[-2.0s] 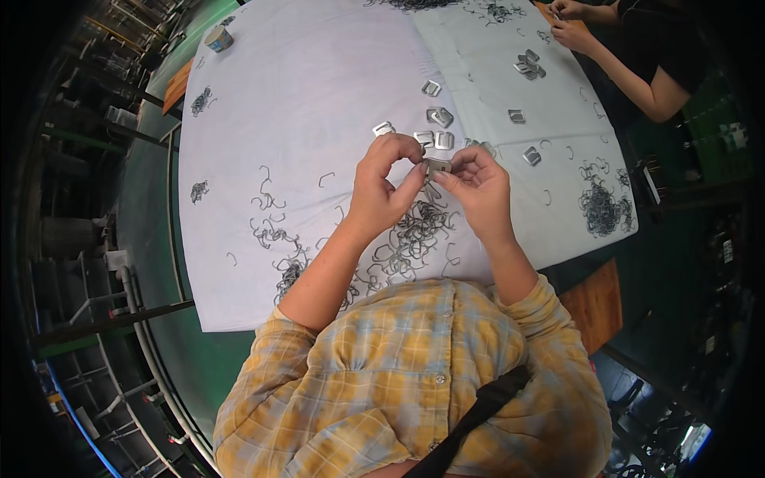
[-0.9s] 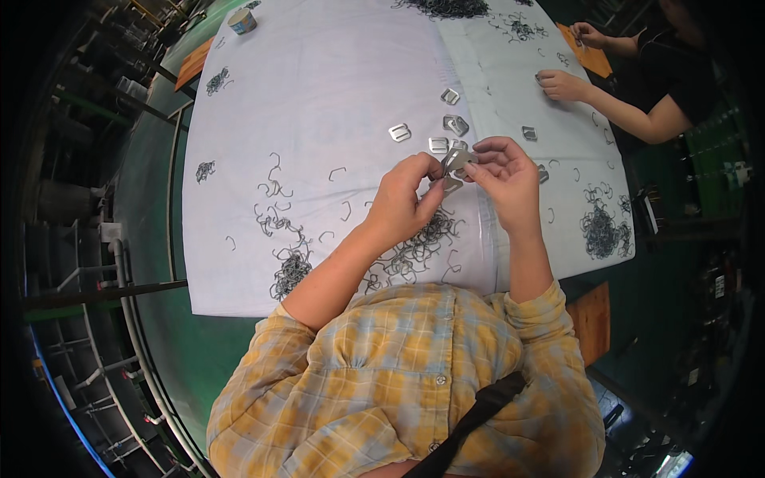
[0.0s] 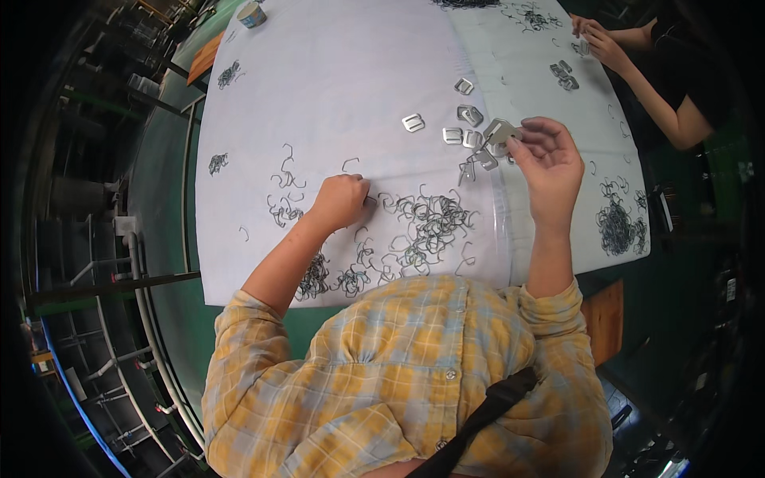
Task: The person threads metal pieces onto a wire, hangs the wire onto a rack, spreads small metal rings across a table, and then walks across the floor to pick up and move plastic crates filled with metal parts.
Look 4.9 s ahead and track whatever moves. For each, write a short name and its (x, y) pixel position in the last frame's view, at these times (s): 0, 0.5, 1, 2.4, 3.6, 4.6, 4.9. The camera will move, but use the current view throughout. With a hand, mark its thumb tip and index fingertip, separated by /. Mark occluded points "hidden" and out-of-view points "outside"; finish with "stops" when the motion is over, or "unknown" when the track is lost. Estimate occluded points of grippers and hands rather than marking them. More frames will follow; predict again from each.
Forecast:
chain of metal buckles and wire hooks: (485, 155) (474, 159) (457, 152) (463, 163) (501, 132) (504, 128) (496, 130)
silver slotted metal buckle: (503, 133) (481, 152) (460, 149) (464, 157) (511, 129) hidden hidden
silver slotted metal buckle: hidden hidden (517, 155) (485, 135) (539, 100) (519, 103) (518, 105)
dark wire hook: hidden hidden hidden hidden (412, 177) (488, 85) (510, 87)
left hand: (358, 201)/(357, 196) (457, 143)/(454, 137) (442, 142)/(440, 135) (446, 155)/(452, 145) (405, 173)/(403, 172) (477, 104)/(476, 95) (488, 101)/(487, 94)
right hand: (511, 142)/(524, 124) (489, 161)/(500, 135) (514, 155)/(524, 146) (482, 147)/(476, 128) (544, 108)/(546, 96) (523, 110)/(528, 99) (520, 114)/(525, 101)

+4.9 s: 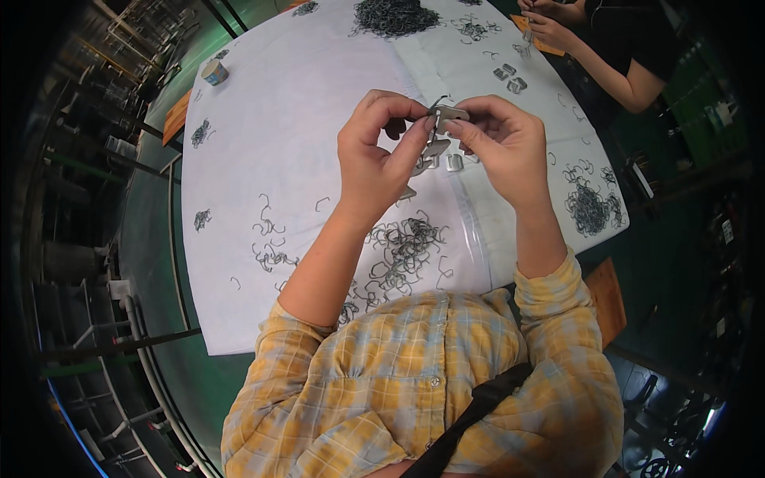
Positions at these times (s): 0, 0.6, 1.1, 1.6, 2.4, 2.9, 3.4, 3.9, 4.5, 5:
chain of metal buckles and wire hooks: (433, 146) (409, 140) (413, 152) (407, 159) (453, 145) (469, 137) (427, 150) (419, 147) (417, 164) (460, 153)
silver slotted metal buckle: (449, 118) (422, 109) (418, 142) (416, 148) (461, 138) (476, 133) hidden hidden hidden hidden
silver slotted metal buckle: (454, 163) (456, 161) (439, 120) (417, 112) (473, 93) (489, 92) (440, 116) (415, 119) (435, 136) (474, 144)
silver slotted metal buckle: (495, 129) (495, 129) hidden hidden hidden hidden hidden (499, 130) (490, 114) (486, 98)
dark wire hook: (438, 104) (406, 82) (409, 124) (406, 132) (454, 119) (469, 118) hidden hidden hidden hidden
dark wire hook: hidden hidden hidden hidden hidden (359, 208) (393, 125) (382, 93) (418, 106) (470, 113)
left hand: (420, 121)/(418, 116) (402, 105)/(395, 94) (402, 136)/(396, 127) (398, 156)/(392, 142) (375, 232)/(374, 228) (363, 209)/(358, 211) (395, 140)/(390, 135) (391, 106)/(385, 105) (421, 125)/(412, 119) (473, 129)/(459, 121)
right hand: (450, 126)/(454, 113) (452, 167)/(460, 149) (437, 129)/(441, 105) (419, 117)/(431, 89) (477, 97)/(496, 73) (493, 94)/(510, 74) (441, 119)/(456, 92) (503, 140)/(513, 130) (485, 121)/(482, 105) (488, 101)/(493, 75)

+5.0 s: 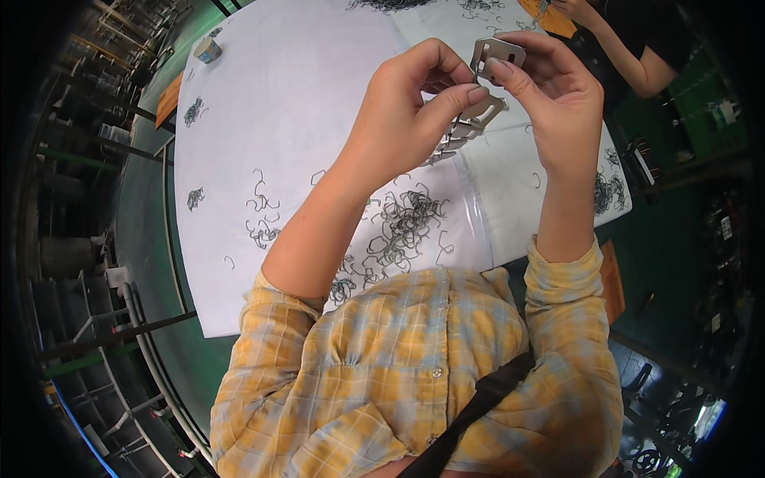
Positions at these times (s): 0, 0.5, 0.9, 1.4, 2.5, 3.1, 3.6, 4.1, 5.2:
chain of metal buckles and wire hooks: (466, 119) (495, 109) (510, 89) (514, 111) (498, 93) (440, 100) (411, 81) (401, 99) (679, 259)
silver slotted metal buckle: (482, 110) (510, 95) (535, 75) (535, 81) (510, 75) (453, 84) (429, 88) (403, 93) hidden
silver slotted metal buckle: (498, 59) (536, 54) (569, 40) (565, 41) (536, 29) (470, 36) (409, 46) (406, 53) (682, 258)
silver slotted metal buckle: hidden hidden hidden hidden hidden hidden (463, 94) (444, 73) (713, 204)
silver slotted metal buckle: (371, 126) (371, 126) (371, 126) (371, 126) (371, 126) (371, 126) (371, 126) hidden (428, 107)
dark wire hook: (477, 79) (511, 76) hidden hidden hidden hidden hidden hidden hidden
dark wire hook: hidden hidden hidden hidden hidden (425, 20) outside (372, 6) (695, 229)
left hand: (480, 95)/(465, 87) (410, 125)/(409, 122) (344, 198)/(347, 196) (361, 205)/(355, 203) (370, 210)/(366, 208) (416, 44)/(407, 39) (379, 20)/(367, 17) (376, 30)/(368, 27) (436, 110)/(416, 81)
right hand: (496, 66)/(502, 41) (539, 60)/(546, 36) (574, 50)/(583, 30) (571, 48)/(577, 29) (535, 33)/(550, 13) (467, 41)/(476, 15) (445, 100)/(452, 86) (438, 74)/(439, 61) (721, 230)/(742, 211)

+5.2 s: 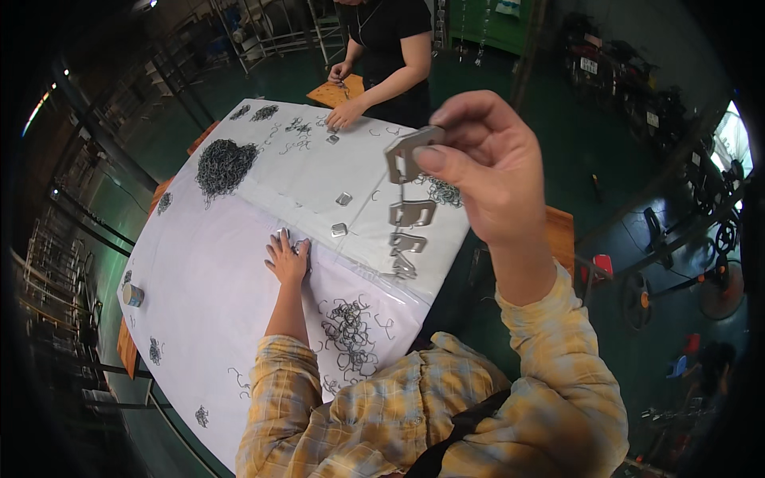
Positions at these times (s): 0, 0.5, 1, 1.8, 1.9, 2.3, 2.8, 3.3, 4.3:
chain of metal buckles and wire hooks: (410, 217) (511, 304) (446, 334) (424, 347) (423, 346) (422, 345) (417, 354) (423, 335) (422, 332)
silver slotted metal buckle: (414, 153) (554, 266) (466, 316) (426, 338) (425, 337) (422, 344) (419, 353) hidden hidden
silver slotted metal buckle: (299, 246) (352, 279) (352, 279) (352, 279) (352, 279) (352, 279) (356, 277) (424, 325) (427, 326)
left hand: (306, 242)/(280, 232) (326, 246)/(321, 235) (315, 348)/(312, 349) (414, 348)/(407, 349) (414, 347)/(407, 348) (413, 350)/(408, 348) (412, 359)/(408, 357) (421, 340)/(414, 339) (327, 298)/(328, 297)
right hand: (422, 162)/(438, 119) (557, 273)/(567, 254) (467, 320)/(473, 307) (430, 341)/(436, 333) (430, 341)/(435, 333) (419, 319)/(418, 314) (358, 283)/(357, 273) (424, 327)/(423, 323) (427, 331)/(428, 326)

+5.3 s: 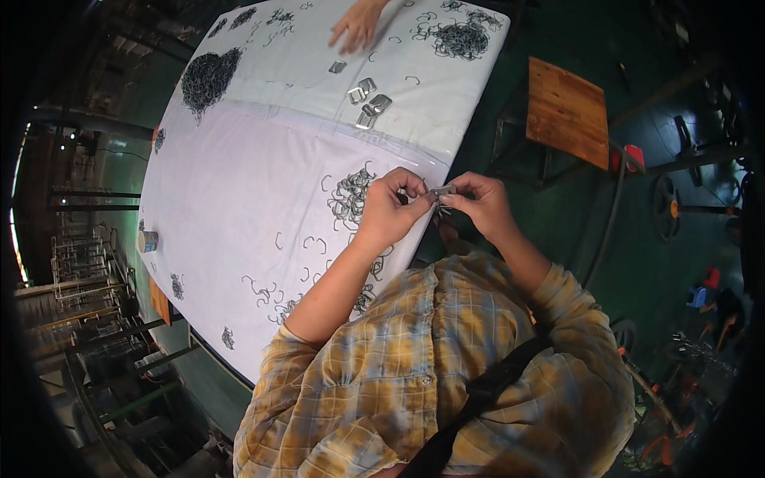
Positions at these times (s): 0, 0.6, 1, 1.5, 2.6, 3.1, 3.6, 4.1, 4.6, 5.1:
chain of metal buckles and wire hooks: (440, 201) (447, 207) (443, 200) (449, 189) (444, 193) (444, 189) (436, 187) (456, 193) (454, 176) (466, 195)
silver slotted metal buckle: (380, 103) (380, 103) (403, 116) (452, 174) (445, 178) (446, 176) (431, 174) (450, 179) (450, 167) hidden
silver slotted metal buckle: (371, 111) (371, 111) (371, 111) (371, 111) (371, 111) (371, 111) (371, 111) (367, 111) (446, 137) (466, 174)
left hand: (426, 198)/(420, 197) (437, 215)/(430, 212) (435, 207)/(428, 203) (444, 199)/(437, 193) (346, 203)/(346, 200) (396, 193)/(393, 188) (423, 184)/(418, 180) (441, 198)/(437, 190) (443, 189)/(436, 179) (454, 208)/(450, 200)
right hand: (445, 199)/(445, 191) (383, 117)/(386, 100) (403, 133)/(398, 122) (456, 184)/(436, 155) (459, 187)/(444, 174) (452, 188)/(445, 157) (443, 188)/(430, 153) (372, 120)/(367, 110) (445, 148)/(443, 148) (472, 182)/(471, 178)

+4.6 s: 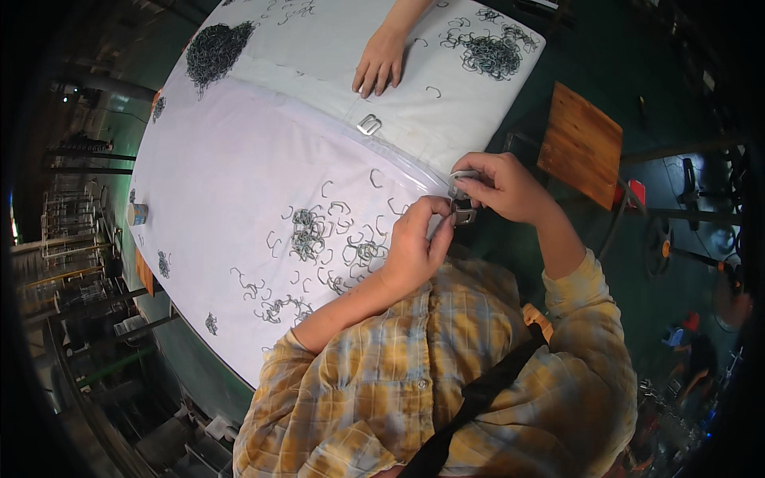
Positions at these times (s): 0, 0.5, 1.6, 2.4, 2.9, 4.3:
chain of metal buckles and wire hooks: (463, 213) (471, 233) (464, 229) (449, 238) (454, 236) (458, 229)
silver slotted metal buckle: (465, 178) (478, 223) (481, 226) (454, 236) (453, 237) hidden
silver slotted metal buckle: (369, 124) (369, 124) (369, 124) (369, 124) (369, 124) (478, 223)
left hand: (448, 223)/(444, 213) (455, 242)/(454, 234) (330, 228)/(329, 231) (430, 251)/(429, 244) (438, 244)/(440, 238) (402, 266)/(387, 245)
right hand: (460, 183)/(457, 180) (481, 224)/(479, 219) (485, 229)/(485, 223) (460, 238)/(459, 229) (421, 167)/(419, 152) (489, 223)/(500, 211)

